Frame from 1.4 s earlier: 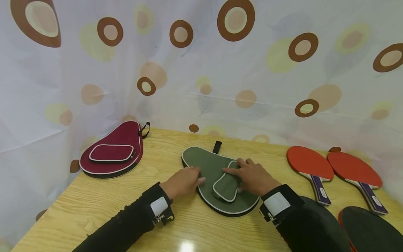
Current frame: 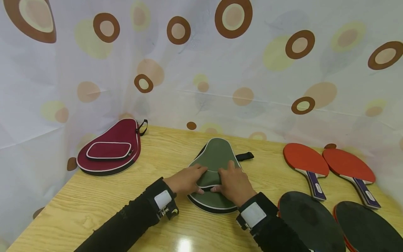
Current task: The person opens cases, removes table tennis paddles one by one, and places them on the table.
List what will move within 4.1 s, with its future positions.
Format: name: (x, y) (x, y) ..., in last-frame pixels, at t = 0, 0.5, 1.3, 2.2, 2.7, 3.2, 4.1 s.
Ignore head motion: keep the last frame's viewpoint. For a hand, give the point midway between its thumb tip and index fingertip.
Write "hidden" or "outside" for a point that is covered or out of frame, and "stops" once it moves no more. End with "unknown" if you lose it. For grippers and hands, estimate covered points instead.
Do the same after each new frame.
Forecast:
left hand: (210, 178) (210, 177) (209, 176) (209, 177) (231, 192) (239, 189) unknown
right hand: (220, 180) (220, 180) (220, 180) (220, 179) (228, 180) (246, 180) unknown

